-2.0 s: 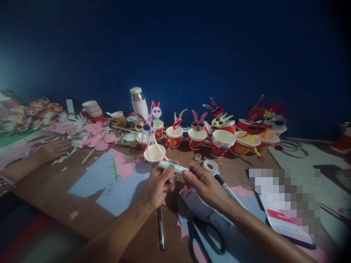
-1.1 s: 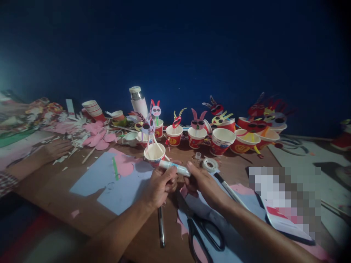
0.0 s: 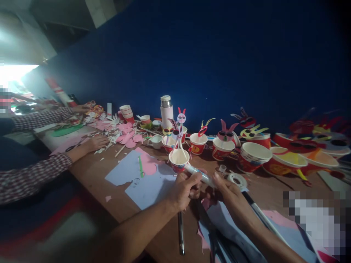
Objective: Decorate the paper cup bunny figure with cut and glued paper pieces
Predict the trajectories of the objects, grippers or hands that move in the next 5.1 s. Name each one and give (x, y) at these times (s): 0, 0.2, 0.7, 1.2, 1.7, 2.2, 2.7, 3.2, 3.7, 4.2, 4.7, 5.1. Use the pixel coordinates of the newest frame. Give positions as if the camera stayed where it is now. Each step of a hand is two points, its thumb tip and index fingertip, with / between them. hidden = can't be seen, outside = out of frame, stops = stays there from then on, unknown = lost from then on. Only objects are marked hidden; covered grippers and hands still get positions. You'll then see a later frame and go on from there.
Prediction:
white glue stick: (199, 175) (196, 173) (208, 169) (222, 164) (217, 169) (212, 170) (208, 169) (205, 169) stops
left hand: (202, 173)/(205, 174) (201, 173)/(204, 174) (206, 178)/(206, 174) (196, 184)/(194, 181) (197, 179)/(193, 168) (198, 176)/(190, 163) (200, 177)/(195, 165) (202, 180)/(197, 166) (201, 181)/(198, 167) (202, 181)/(200, 169) (202, 180)/(199, 168) (202, 181)/(200, 172)
right hand: (212, 174)/(207, 190) (209, 176)/(209, 183) (216, 173)/(214, 171) (234, 163)/(232, 166) (226, 168)/(226, 169) (218, 171)/(220, 172) (213, 173)/(209, 167) (210, 175)/(206, 167) (209, 176)/(207, 170) (211, 175)/(207, 167) (209, 177)/(209, 175) (210, 177)/(207, 171)

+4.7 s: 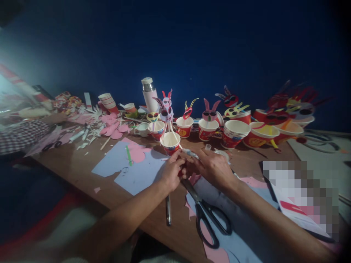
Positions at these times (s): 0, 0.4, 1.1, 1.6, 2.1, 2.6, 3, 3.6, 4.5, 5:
white glue stick: (191, 153) (191, 152) (194, 153) (192, 154) (200, 148) (201, 140) (198, 145) (194, 149) (185, 153) (184, 154)
left hand: (188, 161)/(185, 150) (187, 161)/(186, 153) (188, 160)/(186, 150) (188, 159)/(186, 151) (188, 160)/(187, 156) (155, 147)/(159, 145) (159, 146)/(163, 145) (165, 151)/(164, 154) (171, 152)/(174, 153) (172, 153)/(175, 154)
right hand: (194, 157)/(194, 155) (194, 156)/(192, 151) (196, 156)/(195, 152) (195, 158)/(195, 155) (204, 152)/(200, 144) (208, 145)/(205, 137) (205, 151)/(200, 143) (202, 154)/(195, 145) (190, 159)/(185, 150) (189, 159)/(185, 152)

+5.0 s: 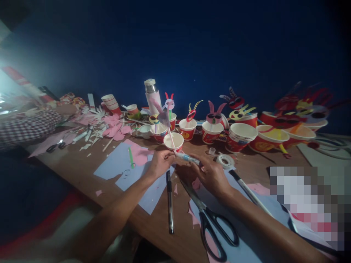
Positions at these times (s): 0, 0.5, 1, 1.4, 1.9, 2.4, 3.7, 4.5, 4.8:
white glue stick: (188, 158) (189, 160) (191, 159) (190, 158) (188, 162) (190, 161) (189, 167) (180, 187) (181, 185)
red paper cup with lilac bunny figure: (174, 143) (175, 143) (176, 144) (175, 144) (176, 145) (178, 145) (200, 147) stops
left hand: (176, 156)/(178, 157) (176, 155)/(177, 157) (174, 157)/(177, 159) (176, 159)/(179, 159) (175, 158)/(178, 160) (176, 158)/(177, 159) (173, 153)/(177, 151) (198, 152)/(197, 150) (196, 153)/(200, 150)
right hand: (193, 164)/(189, 156) (193, 164)/(188, 157) (196, 164)/(192, 157) (194, 164)/(190, 156) (193, 168)/(188, 160) (194, 165)/(189, 158) (197, 168)/(191, 164) (188, 191)/(181, 186) (190, 189)/(181, 185)

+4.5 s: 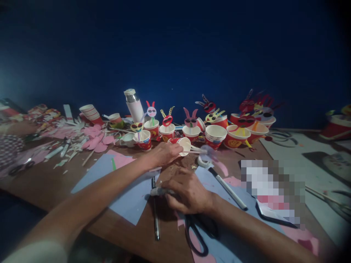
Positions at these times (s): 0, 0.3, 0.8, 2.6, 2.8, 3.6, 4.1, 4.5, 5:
white glue stick: (161, 191) (162, 189) (163, 190) (180, 158) (180, 159) (176, 163) (169, 163) (166, 163) (166, 163)
red paper cup with lilac bunny figure: (182, 147) (181, 148) (182, 147) hidden (161, 154) stops
right hand: (169, 194)/(162, 191) (170, 192)/(162, 190) (170, 193)/(162, 189) (187, 154)/(184, 156) (186, 155)/(184, 157) (183, 161)/(179, 158) (175, 169)/(175, 162) (176, 165)/(172, 181) (175, 163)/(172, 178)

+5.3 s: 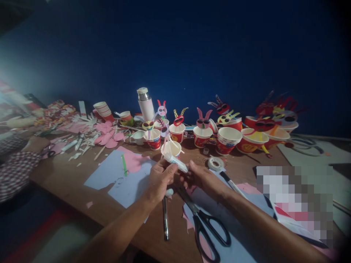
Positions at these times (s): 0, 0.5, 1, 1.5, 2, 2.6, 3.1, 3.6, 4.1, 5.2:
white glue stick: (177, 163) (164, 157) (160, 164) (160, 165) (167, 167) (173, 176) (174, 174) (171, 171) (171, 171) (169, 168)
small white glue stick cap: (169, 193) (169, 193) (169, 193) (177, 183) (183, 176) (190, 161) (193, 155) (194, 159) (190, 160) (190, 159)
black and silver pen: (165, 215) (165, 215) (165, 215) (174, 201) (182, 199) (165, 209) stops
left hand: (177, 164)/(176, 164) (163, 156)/(161, 162) (160, 158)/(165, 162) (158, 160)/(165, 162) (167, 164)/(173, 165) (176, 181)/(180, 170) (176, 180)/(180, 170) (176, 180)/(178, 165) (176, 180)/(178, 165) (173, 174)/(175, 165)
right hand: (188, 163)/(181, 175) (176, 187)/(174, 181) (171, 200)/(168, 189) (176, 190)/(175, 184) (180, 181)/(181, 177) (188, 166)/(188, 162) (191, 161)/(188, 152) (194, 162)/(192, 158) (192, 166)/(191, 160) (190, 165)/(192, 158)

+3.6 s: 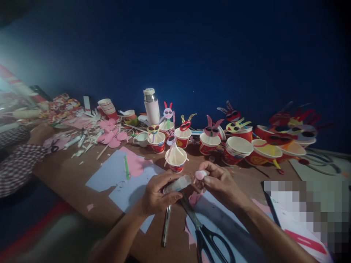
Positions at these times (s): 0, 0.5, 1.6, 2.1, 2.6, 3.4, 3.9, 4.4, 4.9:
left hand: (182, 197)/(184, 178) (183, 196)/(185, 180) (179, 189)/(181, 177) (179, 188)/(181, 177) (180, 189)/(182, 177) (182, 193)/(185, 179) (182, 191)/(186, 181) (183, 191)/(188, 183) (179, 183)/(183, 178)
right hand: (202, 177)/(199, 172) (200, 184)/(199, 176) (198, 181)/(200, 172) (194, 182)/(197, 175) (201, 183)/(192, 171) (199, 185)/(196, 180) (200, 194)/(195, 171) (203, 183)/(198, 182) (210, 170)/(205, 178)

